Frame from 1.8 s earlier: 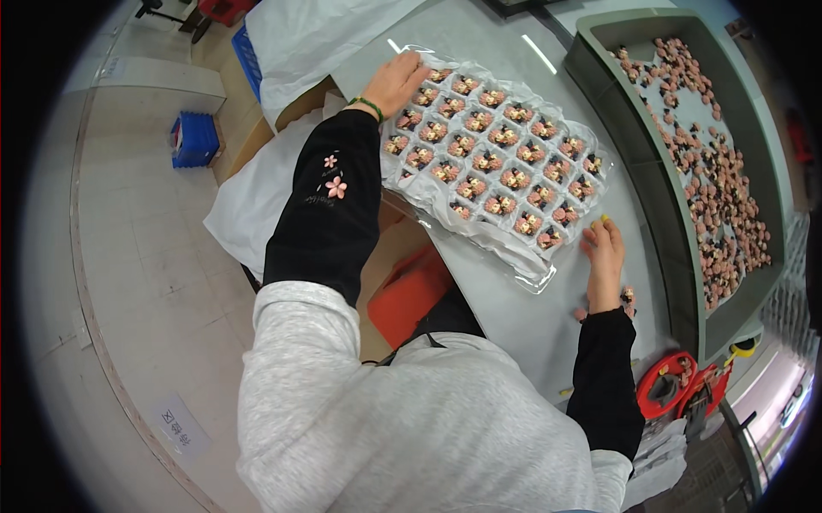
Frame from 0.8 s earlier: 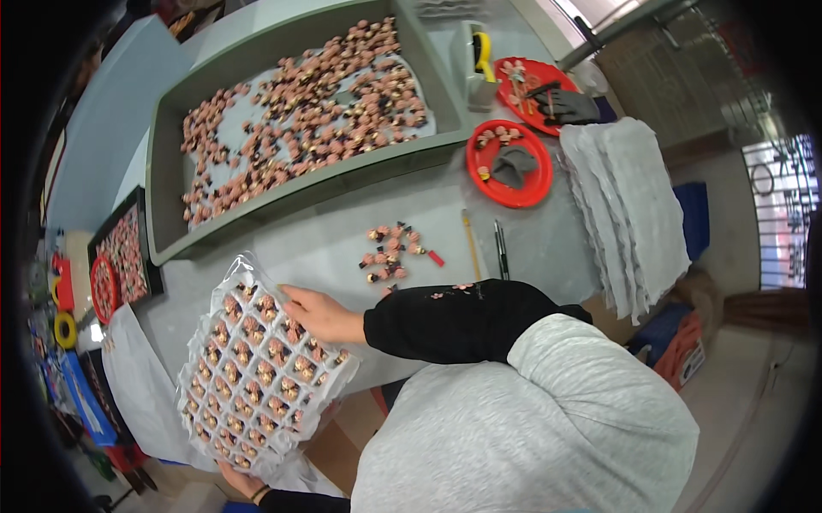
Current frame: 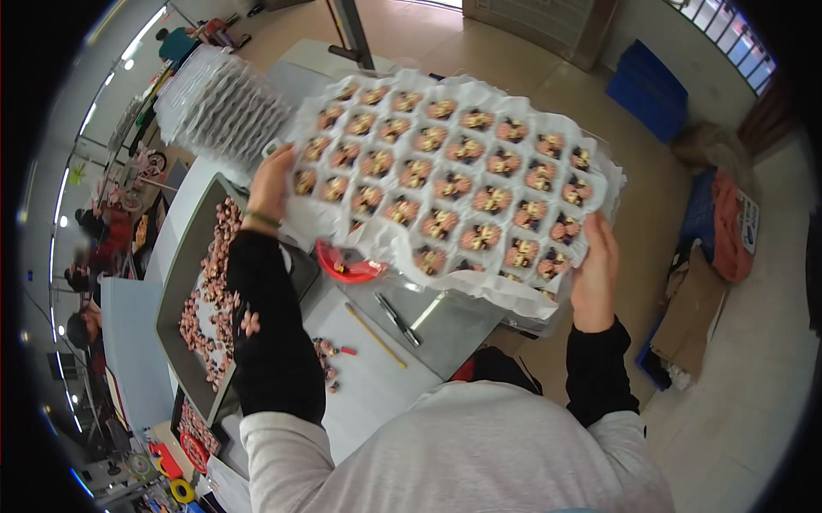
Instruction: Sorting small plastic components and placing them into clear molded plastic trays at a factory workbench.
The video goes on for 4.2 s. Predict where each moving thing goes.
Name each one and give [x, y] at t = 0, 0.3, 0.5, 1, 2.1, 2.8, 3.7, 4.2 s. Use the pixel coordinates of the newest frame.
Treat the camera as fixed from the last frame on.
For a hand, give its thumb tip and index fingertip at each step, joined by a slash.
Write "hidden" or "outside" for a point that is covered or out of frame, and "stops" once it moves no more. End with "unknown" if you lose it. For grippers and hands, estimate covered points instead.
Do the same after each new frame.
paper-lined tray filled with figurines: [443, 186] [519, 162] [520, 152] [526, 155] stops
left hand: [289, 151]/[301, 143] [416, 82]/[420, 84] [413, 80]/[415, 80] [428, 84]/[434, 84] [414, 224]/[424, 220] [574, 303]/[567, 292] [598, 302]/[590, 318] [600, 302]/[593, 321]
right hand: [588, 217]/[577, 201] [630, 204]/[625, 197] [635, 191]/[630, 184] [636, 204]/[642, 202] [586, 258]/[577, 251] [623, 290]/[617, 283] [622, 310]/[619, 296] [633, 305]/[620, 297]

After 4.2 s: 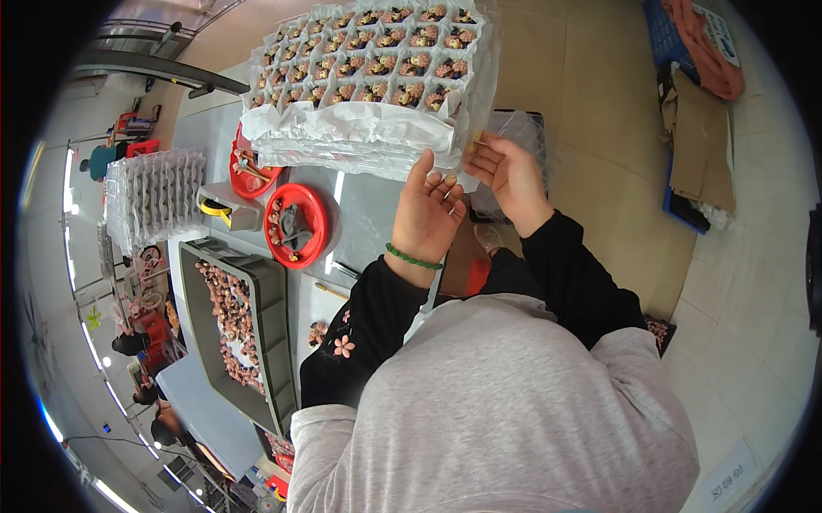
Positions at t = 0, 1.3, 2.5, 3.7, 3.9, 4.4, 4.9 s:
left hand: [425, 155]/[439, 177] [422, 158]/[443, 173] [421, 167]/[431, 175] [378, 242]/[384, 231] [391, 243]/[403, 238] [398, 244]/[411, 239] [398, 246]/[408, 243]
right hand: [493, 136]/[476, 136] [475, 165]/[472, 155] [477, 187]/[472, 183] [432, 235]/[438, 226] [432, 234]/[436, 220] [431, 229]/[433, 220] [433, 225]/[434, 222]

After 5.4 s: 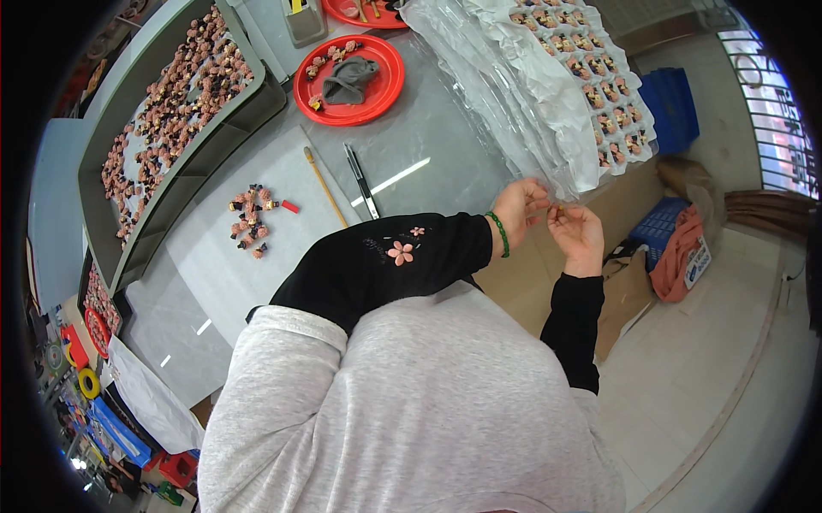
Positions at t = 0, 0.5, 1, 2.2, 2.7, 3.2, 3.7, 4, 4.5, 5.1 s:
left hand: [541, 190]/[542, 181] [514, 144]/[499, 129] [489, 112]/[474, 104] [417, 8]/[416, 2] [403, 2]/[403, 3] [445, 16]/[446, 22] outside outside outside outside
right hand: [569, 208]/[567, 198] [570, 208]/[563, 195] [566, 202]/[559, 196] [558, 197]/[548, 194] [557, 196]/[549, 193] [569, 186]/[562, 184] [576, 202]/[570, 198] [598, 203]/[590, 197] unknown

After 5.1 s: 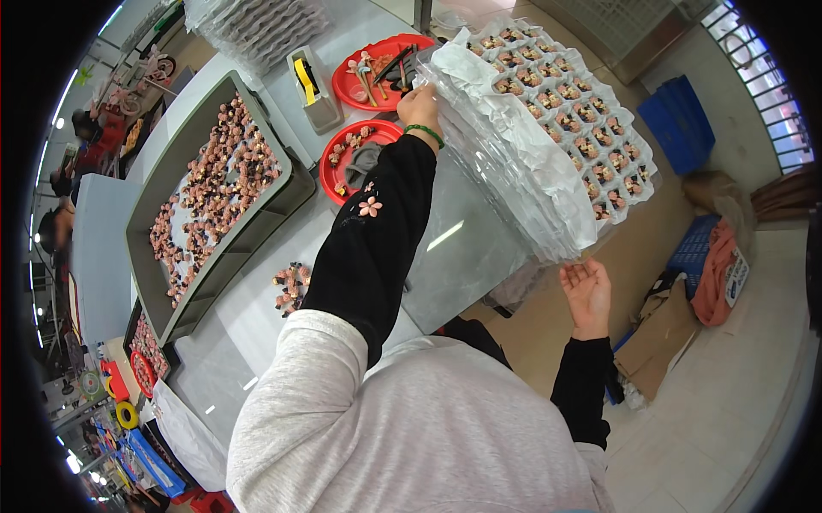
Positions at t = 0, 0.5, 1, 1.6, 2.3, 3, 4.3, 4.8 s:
empty clear molded plastic tray: hidden hidden [542, 244] [542, 244] [574, 239] [662, 333] [250, 418] [166, 357]
left hand: [432, 84]/[427, 85] [439, 94]/[441, 95] [472, 93]/[475, 90] [566, 273]/[574, 272] [571, 275]/[580, 269] [398, 432]/[403, 427] [250, 484]/[243, 481] [272, 485]/[263, 482]
right hand: [592, 260]/[584, 259] [590, 268]/[582, 265] [607, 285]/[602, 283] [541, 294]/[543, 299] [570, 281]/[571, 280] [608, 396]/[622, 386] [329, 443]/[324, 439] [342, 436]/[338, 431]

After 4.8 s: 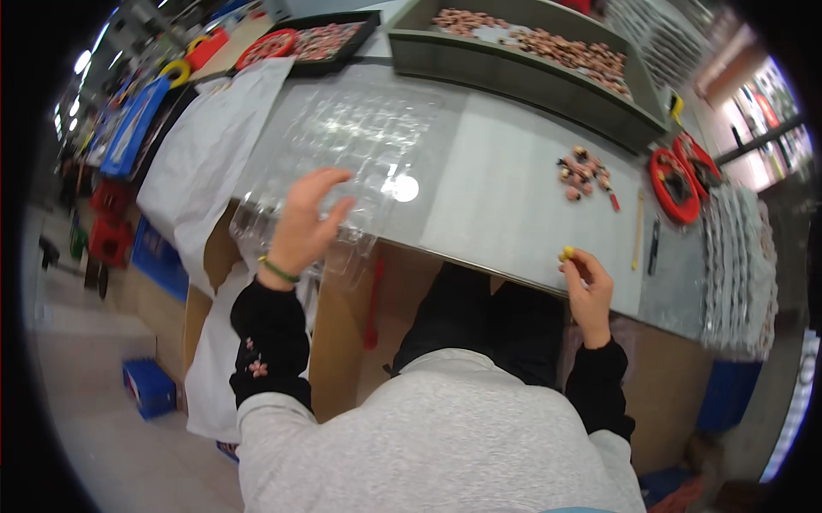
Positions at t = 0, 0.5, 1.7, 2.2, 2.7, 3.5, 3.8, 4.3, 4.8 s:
handful of small pink figurines: hidden hidden [583, 61] [584, 70] [577, 67] [572, 70] [570, 67] [582, 29] [547, 142]
left hand: [344, 200]/[345, 176] [528, 189]/[546, 165] [563, 62]/[552, 48] [570, 64]/[553, 55] [577, 59]/[552, 53] [590, 48]/[554, 54] [594, 46]/[565, 49] [606, 20]/[576, 6] [587, 118]/[554, 84]
right hand: [568, 264]/[568, 252] [612, 244]/[611, 232] [609, 71]/[610, 58] [606, 73]/[614, 78] [585, 43]/[589, 62] [574, 39]/[569, 52] [572, 32]/[563, 45] outside [558, 82]/[556, 79]

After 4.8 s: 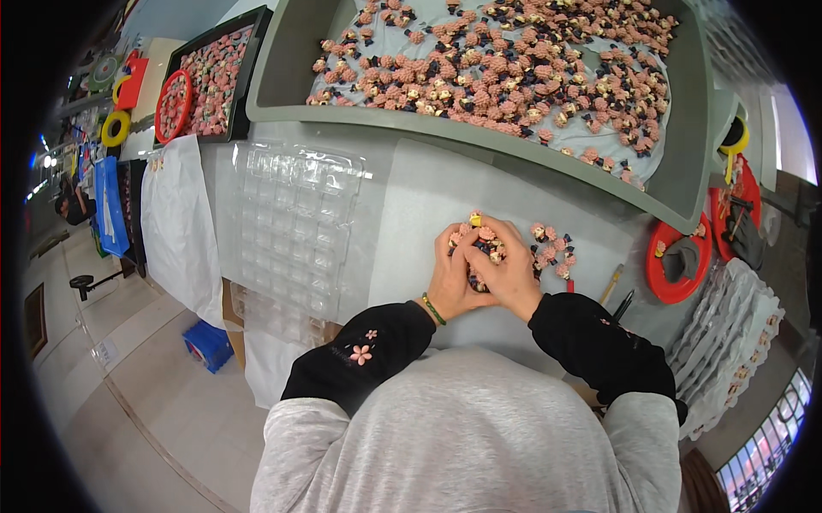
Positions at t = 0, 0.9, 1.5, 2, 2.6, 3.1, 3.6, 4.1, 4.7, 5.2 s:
handful of small pink figurines: [482, 250] [508, 250] [508, 250] [508, 250] [508, 250] hidden hidden hidden hidden hidden
handful of small pink figurines: hidden outside [568, 0] [571, 0] [579, 58] [501, 267] stops
left hand: [506, 298]/[477, 229] [541, 51]/[535, 8] [569, 29]/outside [573, 20]/outside [606, 46]/[589, 9] [512, 274]/[523, 220] [487, 289]/[505, 241] [476, 258]/[462, 208] [394, 73]/[392, 35] [408, 99]/[395, 49]
right hand: [473, 249]/[482, 219] [599, 35]/outside [591, 27]/outside [577, 17]/outside [596, 48]/outside [529, 271]/[521, 228] [545, 258]/[541, 215] [538, 253]/[543, 244] [556, 137]/[554, 100] [506, 112]/[534, 83]

